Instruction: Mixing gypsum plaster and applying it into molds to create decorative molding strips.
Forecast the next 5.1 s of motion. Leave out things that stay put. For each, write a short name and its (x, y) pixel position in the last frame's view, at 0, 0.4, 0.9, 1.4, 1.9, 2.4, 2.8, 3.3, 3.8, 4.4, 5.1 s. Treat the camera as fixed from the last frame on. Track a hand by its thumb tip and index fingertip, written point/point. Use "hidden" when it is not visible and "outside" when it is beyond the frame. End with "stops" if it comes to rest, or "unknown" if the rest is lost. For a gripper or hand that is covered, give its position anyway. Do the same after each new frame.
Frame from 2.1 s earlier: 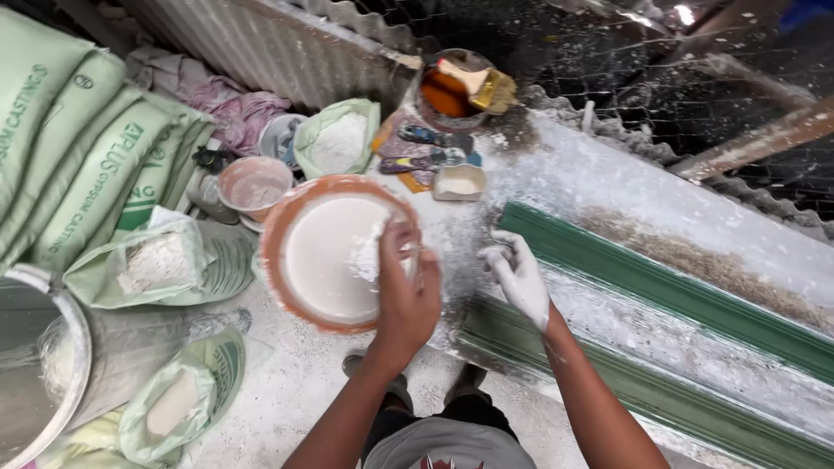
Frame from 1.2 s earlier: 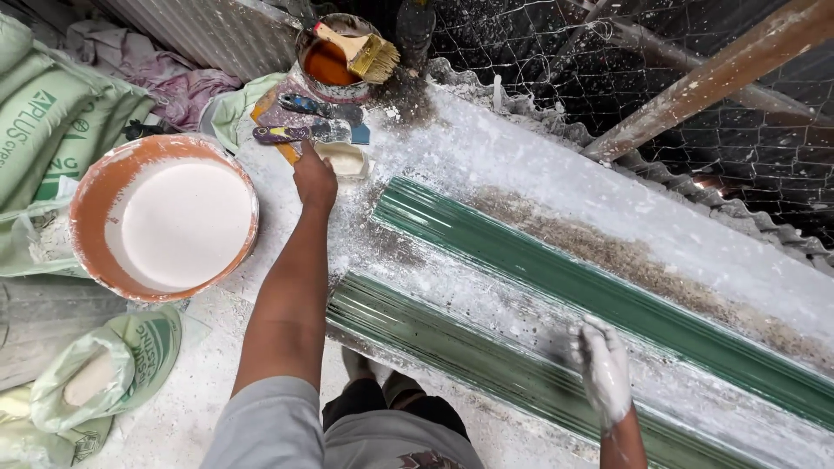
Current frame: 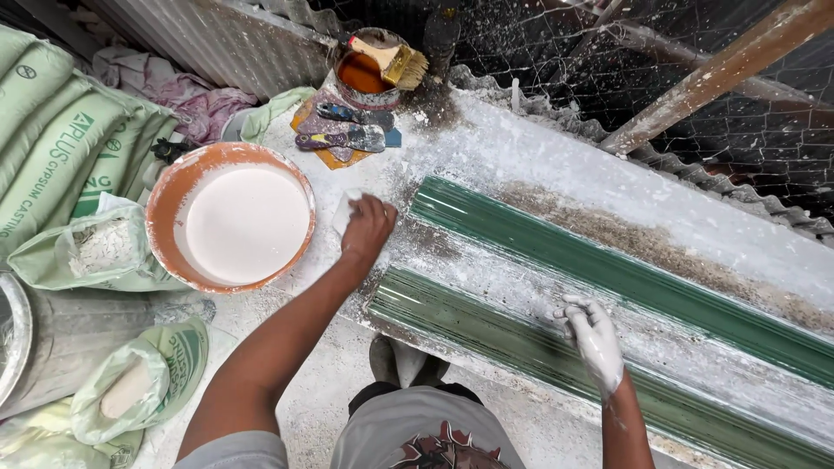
small white plastic scoop: (349, 212) (347, 228) (357, 221) (366, 213) (227, 189) (254, 225) (266, 217) (271, 199) (348, 173) (452, 180) (436, 181)
left hand: (369, 220)/(373, 201) (367, 243)/(372, 225) (358, 236)/(372, 218) (363, 235)/(385, 212) (252, 206)/(232, 168) (276, 232)/(260, 220) (239, 220)/(236, 211) (235, 204)/(244, 204) (306, 177)/(316, 175) (420, 179)/(420, 175) (410, 181)/(406, 172)
right hand: (571, 308)/(564, 299) (568, 309)/(562, 298) (566, 308)/(560, 299) (565, 308)/(559, 299) (551, 302)/(545, 293) (551, 309)/(546, 299) (554, 313)/(548, 304) (572, 315)/(567, 305) (640, 346)/(632, 334) (662, 373)/(655, 362) (661, 379)/(656, 366)

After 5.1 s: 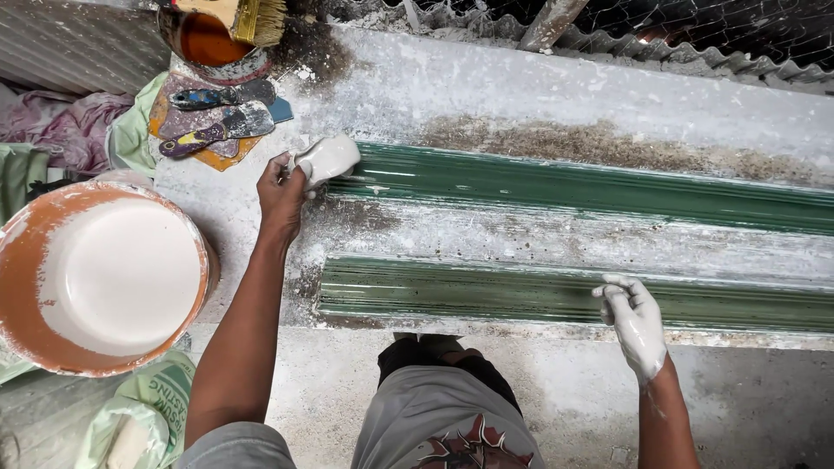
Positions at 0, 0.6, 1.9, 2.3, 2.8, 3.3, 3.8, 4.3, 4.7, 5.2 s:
small white plastic scoop: (328, 159) (415, 167) outside outside outside outside outside outside outside (691, 309)
left hand: (303, 165)/(297, 154) (400, 165)/(389, 149) outside outside outside outside outside outside outside (699, 322)/(688, 313)
right hand: (612, 289)/(606, 277) (651, 313)/(645, 300) outside outside outside outside outside outside outside (810, 261)/(800, 259)

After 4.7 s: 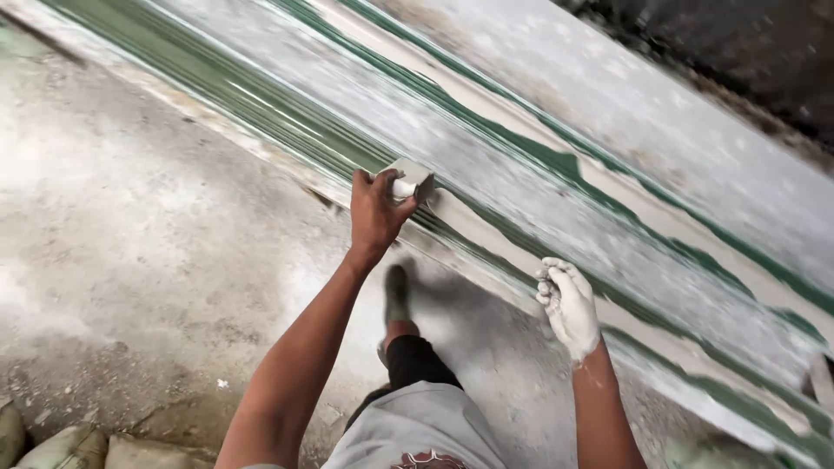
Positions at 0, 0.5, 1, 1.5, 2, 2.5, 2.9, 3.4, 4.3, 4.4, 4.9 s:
small white plastic scoop: (408, 180) (126, 17) outside outside outside outside outside outside outside outside outside
left hand: (413, 199)/(395, 171) (172, 70)/(142, 37) outside outside outside outside outside outside outside outside outside
right hand: (557, 269)/(549, 262) (368, 107)/(363, 104) (218, 14)/(217, 14) outside outside outside outside (254, 4)/outside outside outside outside

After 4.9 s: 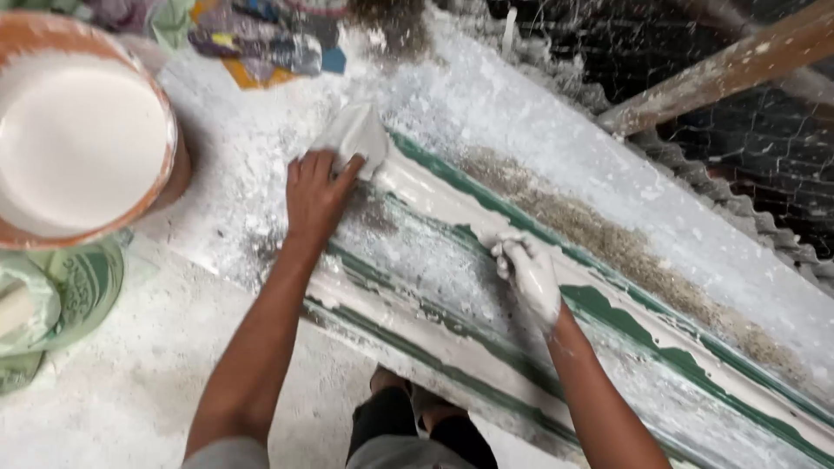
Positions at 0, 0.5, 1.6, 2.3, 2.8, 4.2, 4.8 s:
small white plastic scoop: (353, 139) (470, 171) (216, 149) (243, 157) stops
left hand: (354, 180)/(357, 158) (477, 202)/(466, 161) (244, 175)/(212, 184) (403, 165)/(351, 150) (407, 161)/(353, 155) (760, 396)/(716, 388) outside
right hand: (509, 252)/(501, 249) (538, 229)/(530, 225) (402, 126)/(384, 126) (363, 167)/(353, 137) (366, 178)/(354, 151) (768, 426)/(740, 399) outside

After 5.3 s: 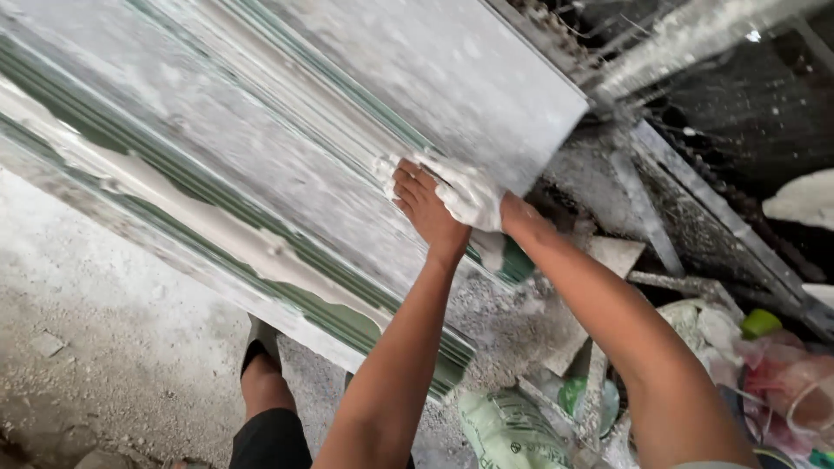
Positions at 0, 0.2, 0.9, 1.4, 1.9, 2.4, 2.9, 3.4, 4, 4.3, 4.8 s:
left hand: (467, 181)/(402, 160) (486, 210)/(441, 191) (571, 280)/(573, 284) (125, 199)/(184, 174) outside outside outside outside outside outside outside
right hand: (442, 189)/(425, 155) (529, 231)/(503, 214) (555, 266)/(562, 233) (403, 166)/(411, 116) outside outside outside outside outside outside outside

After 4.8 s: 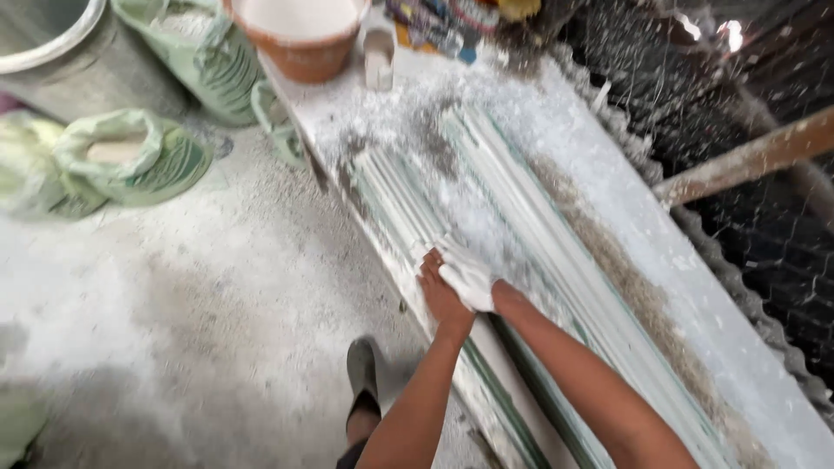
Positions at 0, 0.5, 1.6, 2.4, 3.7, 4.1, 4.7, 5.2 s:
left hand: (475, 278)/(436, 252) (560, 406)/(525, 379) outside outside outside outside outside outside
right hand: (444, 271)/(439, 248) (543, 409)/(533, 378) outside outside outside outside outside (508, 411)/(522, 374)

